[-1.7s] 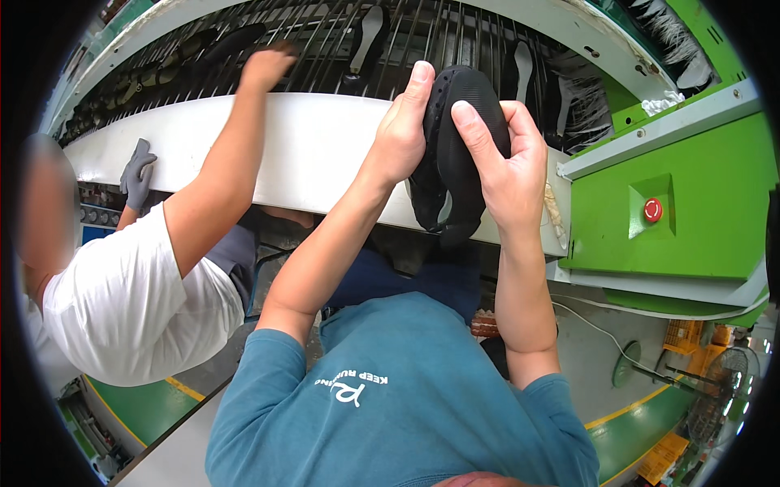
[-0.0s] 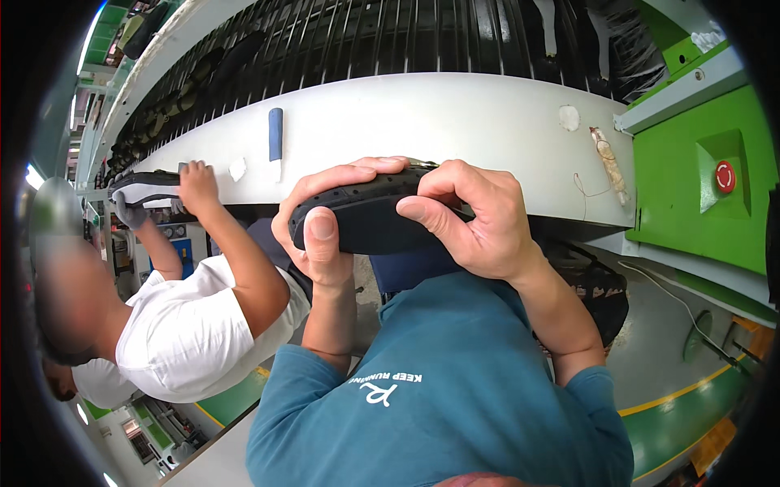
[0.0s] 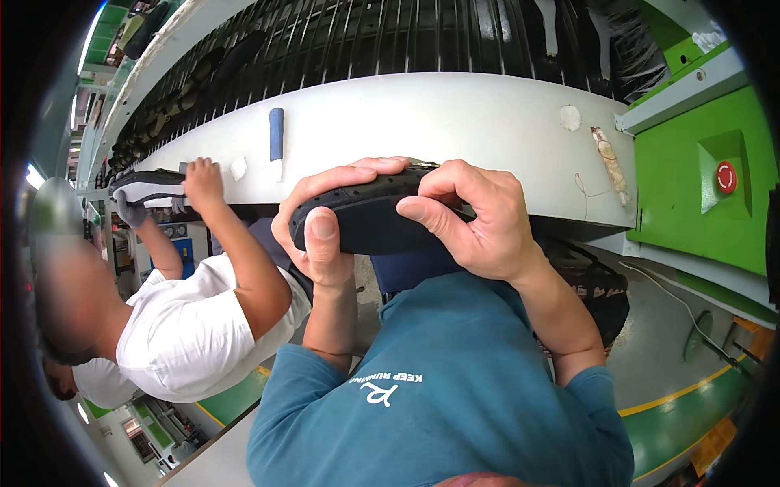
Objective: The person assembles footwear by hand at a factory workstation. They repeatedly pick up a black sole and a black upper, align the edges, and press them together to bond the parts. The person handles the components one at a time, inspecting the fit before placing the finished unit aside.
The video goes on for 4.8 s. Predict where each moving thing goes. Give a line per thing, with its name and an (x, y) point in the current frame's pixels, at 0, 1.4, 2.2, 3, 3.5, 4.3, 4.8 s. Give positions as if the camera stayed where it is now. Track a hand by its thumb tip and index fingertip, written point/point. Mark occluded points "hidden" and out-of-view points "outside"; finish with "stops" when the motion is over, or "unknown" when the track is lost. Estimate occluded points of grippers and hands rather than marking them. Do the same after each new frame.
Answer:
black shoe upper on a green last: (372, 189) (457, 235) (405, 160) (465, 130) (442, 129) (412, 107) (375, 85)
black shoe sole: (380, 226) (458, 263) (426, 212) (455, 164) (514, 147) (468, 146) (424, 112)
left hand: (319, 218)/(366, 169) (486, 292)/(492, 201) (438, 196)/(431, 132) (402, 192)/(394, 171) (447, 85)/(402, 50) (453, 99)/(399, 45) (282, 96)/(373, 36)
right hand: (399, 211)/(426, 200) (455, 278)/(438, 179) (442, 201)/(465, 126) (524, 154)/(529, 119) (468, 153)/(506, 119) (438, 177)/(493, 112) (399, 133)/(432, 72)

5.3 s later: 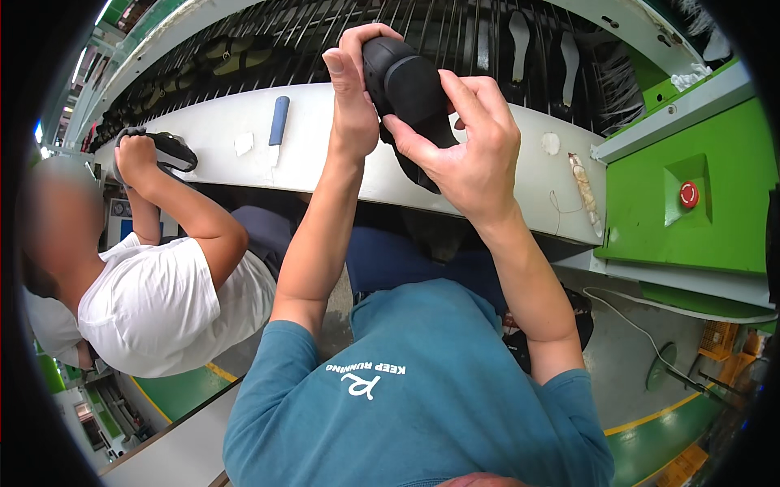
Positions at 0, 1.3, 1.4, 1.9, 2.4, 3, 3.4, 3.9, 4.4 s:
black shoe upper on a green last: (388, 75) (372, 87) (372, 89) (389, 109) (376, 157) (374, 165) (382, 166) (393, 157) (398, 159)
black shoe sole: (423, 110) (404, 123) (407, 126) (421, 155) (382, 182) (378, 193) (384, 192) (396, 186) (402, 190)
left hand: (313, 58)/(396, 38) (390, 87)/(377, 54) (392, 94)/(375, 54) (400, 116)/(385, 67) (350, 177)/(339, 145) (353, 186)/(340, 158) (353, 184)/(339, 160) (376, 169)/(344, 143) (390, 174)/(339, 145)
right hand: (401, 127)/(437, 80) (382, 138)/(409, 90) (388, 147)/(413, 100) (419, 109)/(423, 99) (386, 175)/(394, 160) (382, 187)/(393, 178) (378, 177)/(397, 158) (425, 180)/(435, 165) (419, 177)/(435, 151)

